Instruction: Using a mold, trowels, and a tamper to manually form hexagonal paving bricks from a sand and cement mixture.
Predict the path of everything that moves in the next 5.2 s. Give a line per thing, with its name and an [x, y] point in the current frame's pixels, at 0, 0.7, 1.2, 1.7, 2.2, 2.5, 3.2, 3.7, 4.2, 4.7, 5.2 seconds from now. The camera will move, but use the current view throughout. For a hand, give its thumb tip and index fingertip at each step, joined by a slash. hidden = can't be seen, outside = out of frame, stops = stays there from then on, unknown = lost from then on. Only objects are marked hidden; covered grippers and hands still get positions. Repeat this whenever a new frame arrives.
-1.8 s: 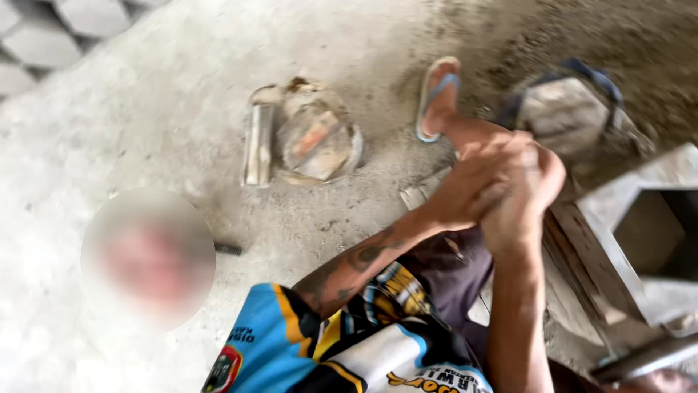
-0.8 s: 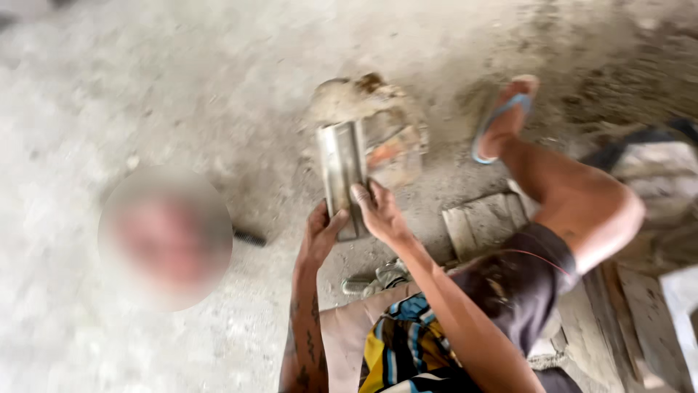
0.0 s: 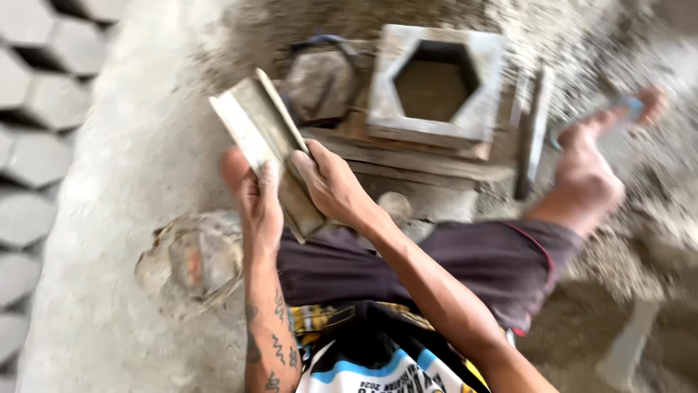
metal channel trowel plate: [260, 156] [409, 68] [411, 33] [386, 39] [376, 52] [378, 71] [397, 71] [396, 73] [396, 69] [384, 36] [357, 78]
metal channel trowel plate: [277, 153] [513, 51] [501, 44] [486, 57] [482, 42] [492, 45] [518, 52] [515, 55] [511, 46] [511, 39] [526, 83]
left hand: [270, 156]/[283, 170] [386, 77]/[379, 70] [385, 66]/[379, 60] [378, 71]/[375, 61] [370, 74]/[363, 58] [362, 80]/[355, 64] [369, 78]/[360, 61] [368, 78]/[362, 64] [369, 75]/[364, 62] [372, 64]/[365, 44] [347, 70]/[335, 75]
right hand: [297, 155]/[296, 155] [486, 95]/[479, 85] [481, 102]/[478, 92] [480, 113]/[482, 101] [479, 89]/[483, 79] [478, 88]/[479, 81] [481, 93]/[485, 84] [480, 92]/[483, 82] [477, 92]/[480, 83] [499, 87]/[499, 77] [524, 97]/[533, 98]

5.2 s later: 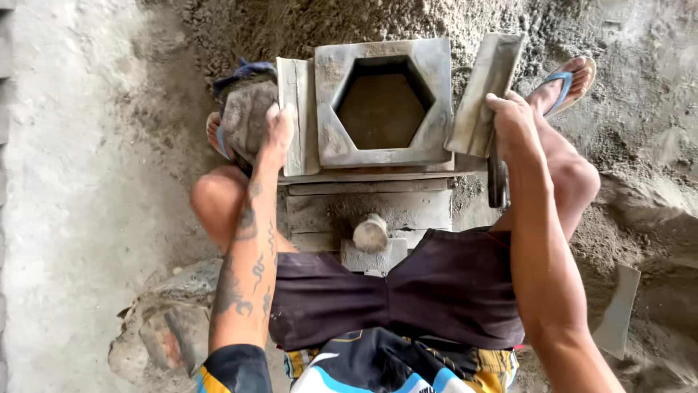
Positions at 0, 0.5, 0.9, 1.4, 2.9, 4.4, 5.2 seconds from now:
metal channel trowel plate: [298, 116] [302, 111] [297, 110] [300, 90] outside [321, 76] [321, 74]
metal channel trowel plate: [485, 95] [471, 95] [471, 92] [464, 86] outside [404, 39] [377, 48]
left hand: [287, 96]/[276, 100] [294, 108]/[289, 104] [292, 106]/[290, 105] [294, 98]/[290, 91] outside [326, 100]/[322, 94] [326, 99]/[323, 93]
right hand: [485, 95]/[494, 92] [479, 93]/[480, 97] [481, 95]/[480, 95] [466, 101]/[467, 106] outside [436, 50]/[426, 48] [400, 32]/[395, 46]

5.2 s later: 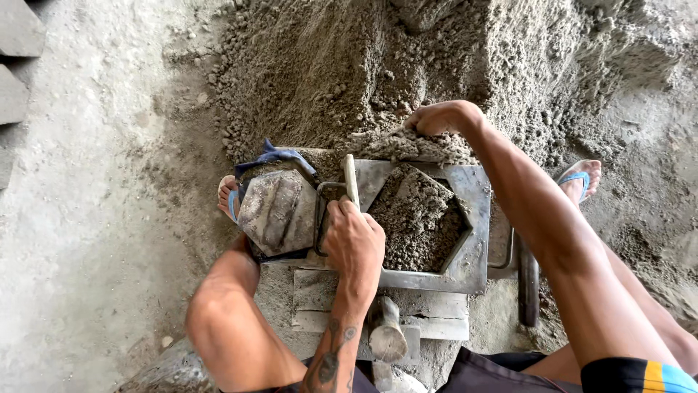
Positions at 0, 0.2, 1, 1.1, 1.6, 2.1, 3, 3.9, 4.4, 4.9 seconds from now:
metal channel trowel plate: [352, 191] [350, 191] [409, 177] [396, 186] [362, 185] [420, 167] [356, 192] [348, 200] [395, 189] [374, 169]
metal channel trowel plate: [401, 142] [406, 139] [451, 159] [434, 143] [472, 170] [427, 251] [464, 152] [401, 167] [453, 192] [429, 227]
left hand: [356, 218]/[352, 208] [355, 217]/[352, 208] [400, 204]/[395, 189] [385, 216]/[383, 201] [380, 204]/[370, 197] [411, 196]/[418, 182] [362, 210]/[359, 202] [355, 233]/[348, 213] [402, 219]/[393, 201] [379, 206]/[377, 185]
right hand: [426, 131]/[419, 142] [434, 131]/[421, 136] [473, 201]/[467, 186] [469, 182]/[457, 169] [477, 225]/[474, 210] [468, 250]/[464, 254] [459, 146]/[451, 144] [439, 194]/[429, 185] [475, 245]/[467, 236] [475, 240]/[465, 231]

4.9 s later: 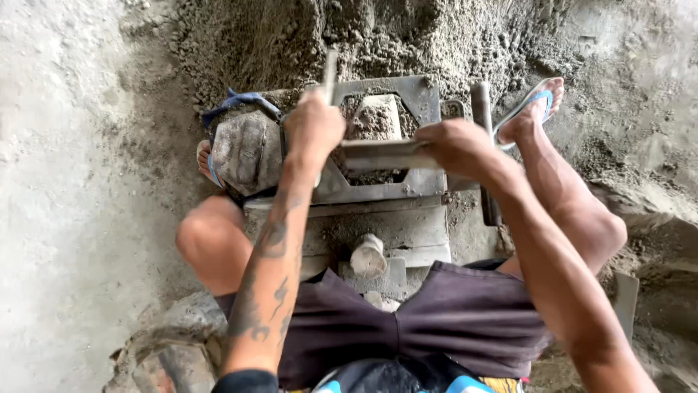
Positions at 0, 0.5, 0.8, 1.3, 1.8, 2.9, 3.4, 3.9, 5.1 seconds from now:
metal channel trowel plate: [327, 98] [295, 92] [330, 21] [328, 42] [324, 49] stops
metal channel trowel plate: [390, 154] [381, 87] [410, 36] [396, 38] [404, 35] stops
hexagonal tamper plate with wooden handle: [169, 373] [169, 373] [169, 373] [169, 373] [169, 373] [169, 373] [166, 370] [144, 290] [378, 134]
left hand: [331, 123]/[329, 108] [293, 87]/[287, 74] [317, 34]/[314, 27] [327, 46]/[322, 38] [405, 66]/[395, 42] [153, 345]/[138, 346] [186, 359]/[161, 370] [155, 298]/[111, 291] [384, 130]/[382, 129]
right hand: [424, 147]/[416, 143] [416, 79]/[411, 82] [426, 24]/[426, 31] [411, 32]/[409, 20] [492, 61]/[427, 59] [129, 364]/[114, 358] [159, 362]/[153, 368] [146, 287]/[102, 280] [406, 120]/[408, 136]

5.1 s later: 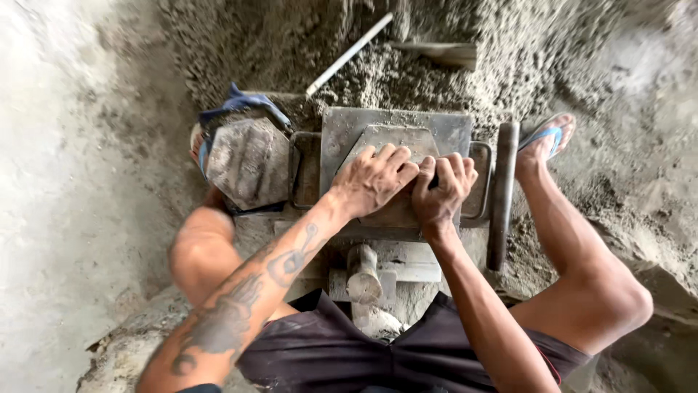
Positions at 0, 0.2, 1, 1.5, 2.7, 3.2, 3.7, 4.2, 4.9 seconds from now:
hexagonal tamper plate with wooden handle: [395, 169] [400, 182] [397, 190] [391, 188] [395, 192] [394, 195] [401, 194] [402, 184] [325, 219]
metal pipe: [502, 196] [508, 200] [418, 238] [397, 204] [440, 244] [415, 269] [465, 228] [462, 205] [471, 196]
left hand: [404, 174]/[401, 171] [406, 189]/[404, 169] [397, 197]/[389, 160] [366, 208]/[369, 134] [359, 213]/[372, 133] [361, 216]/[370, 132] [406, 205]/[394, 135] [396, 190]/[395, 137] [335, 186]/[326, 155]
right hand: [428, 161]/[427, 176] [480, 186]/[482, 183] [401, 294]/[402, 311] [399, 212]/[393, 248] [442, 262]/[428, 305] [425, 289]/[412, 336] [472, 235]/[443, 270] [462, 219]/[455, 234] [389, 201]/[378, 158]

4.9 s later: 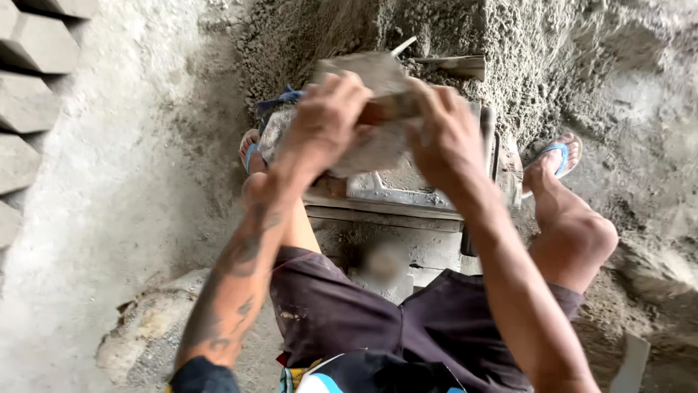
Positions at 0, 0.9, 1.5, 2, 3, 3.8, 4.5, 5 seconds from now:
hexagonal tamper plate with wooden handle: [365, 111] [153, 338] hidden hidden hidden hidden hidden hidden
flat gray scraper blade: [633, 364] [633, 364] [633, 364] [633, 364] [595, 348] [635, 366] [558, 341] outside
left hand: [369, 127]/[365, 98] [175, 338]/[153, 338] [332, 188]/[314, 135] outside [542, 331]/[523, 311] [552, 327]/[529, 306] [538, 321]/[519, 299] [535, 326]/[517, 304]
right hand: [414, 126]/[407, 85] [169, 346]/[148, 326] [325, 152]/[286, 148] outside [608, 356]/[601, 347] [645, 375]/[636, 359] [571, 351]/[564, 336] outside/[580, 390]

